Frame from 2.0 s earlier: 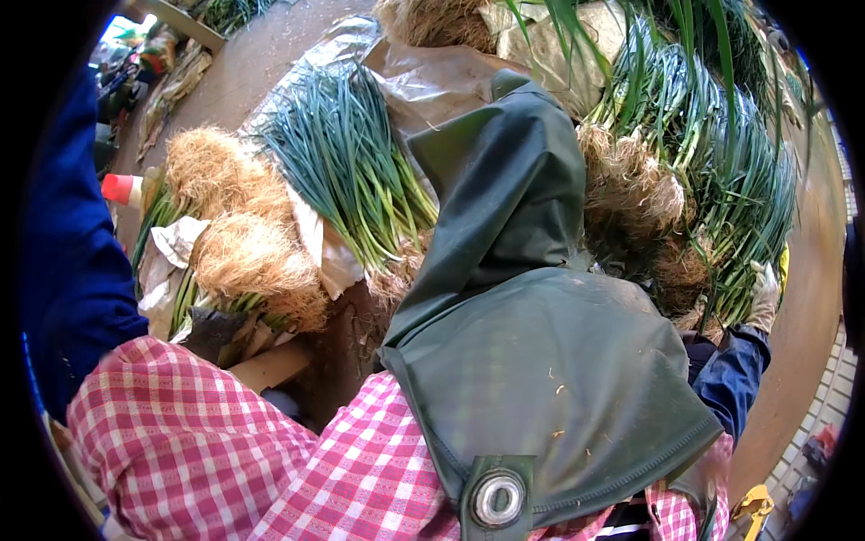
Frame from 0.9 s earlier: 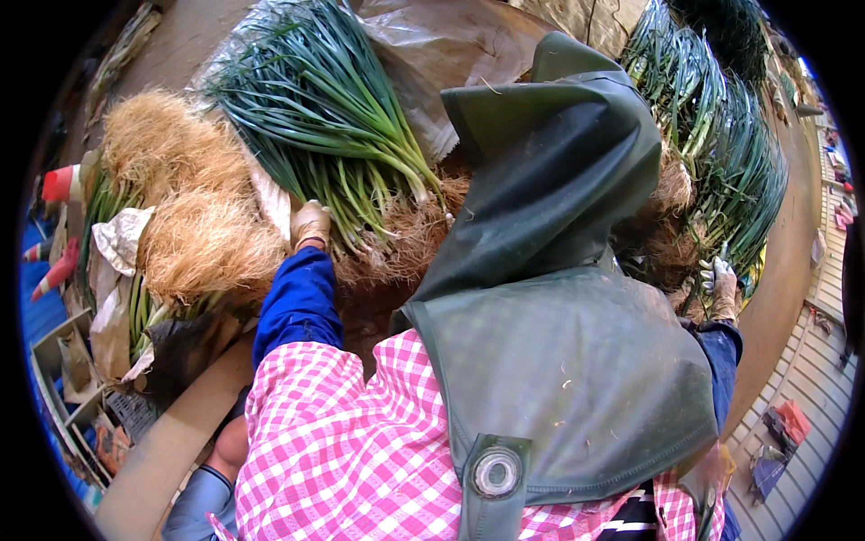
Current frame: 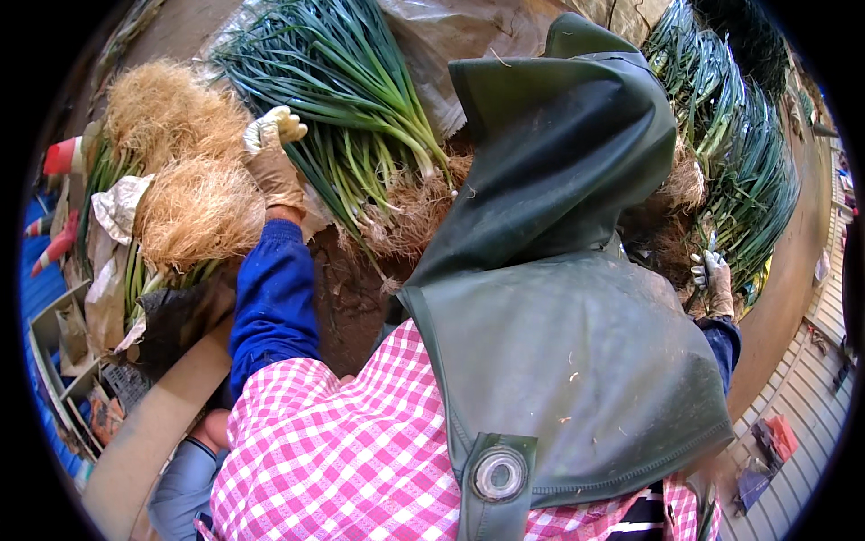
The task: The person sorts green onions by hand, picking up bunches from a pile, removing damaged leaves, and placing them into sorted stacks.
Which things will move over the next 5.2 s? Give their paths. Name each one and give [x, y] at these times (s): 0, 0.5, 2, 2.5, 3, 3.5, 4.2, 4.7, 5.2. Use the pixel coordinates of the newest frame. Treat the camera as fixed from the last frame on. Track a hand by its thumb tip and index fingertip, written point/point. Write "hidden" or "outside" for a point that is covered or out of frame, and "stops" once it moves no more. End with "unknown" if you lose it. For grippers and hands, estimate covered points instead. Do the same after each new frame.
single thin green onion: [322, 187] [311, 170] hidden hidden hidden hidden hidden hidden hidden
small bunch of green onions: hidden hidden [738, 145] [736, 174] [716, 161] [736, 168] [710, 191] [694, 189] [720, 180]
left hand: [275, 118]/[284, 114] [347, 200]/[345, 208] outside/[381, 6] [698, 165]/[694, 171] [686, 179]/[684, 185] [706, 179]/[704, 189] [676, 231]/[668, 218] [667, 187]/[663, 178] [689, 177]/[685, 177]
right hand: [708, 250]/[704, 255] [695, 245]/[691, 252] [721, 172]/[714, 161] [701, 205]/[691, 208] [690, 170]/[677, 168] [724, 207]/[725, 218] [705, 178]/[713, 185] [693, 234]/[698, 226] [671, 172]/[675, 161]

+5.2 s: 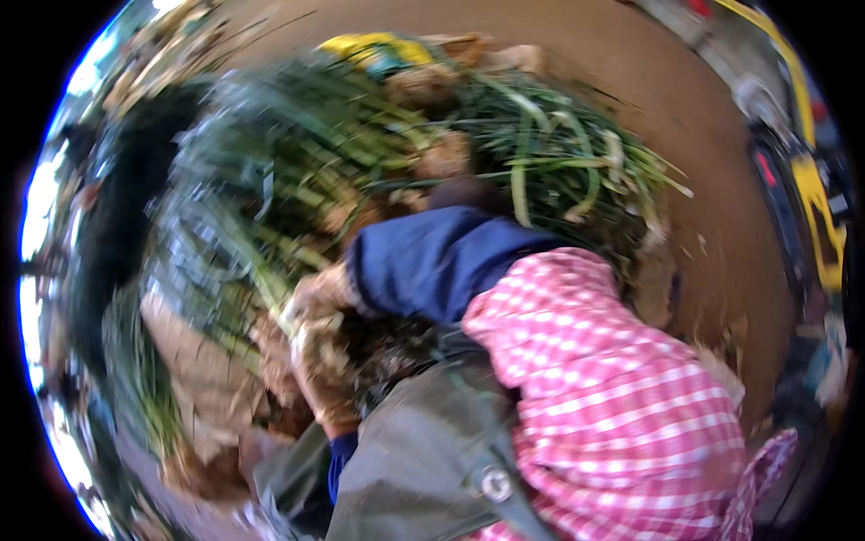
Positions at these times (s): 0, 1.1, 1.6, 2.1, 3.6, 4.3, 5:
small bunch of green onions: [268, 277] [254, 310] [255, 339] [254, 318] [252, 312] [253, 323] [247, 355]
torn green onion leaves: hidden hidden hidden hidden [251, 233] [315, 19] hidden
left hand: [291, 356]/[295, 340] [295, 352]/[308, 338] [290, 330]/[291, 321] [293, 328]/[289, 321] [310, 343]/[319, 333] [298, 348]/[307, 331] [307, 356]/[304, 335]
right hand: [301, 332]/[290, 325] [266, 315]/[267, 313] [280, 349]/[291, 356] [244, 346]/[270, 344] [246, 316]/[244, 302] [396, 76]/[387, 86] [324, 282]/[331, 273]

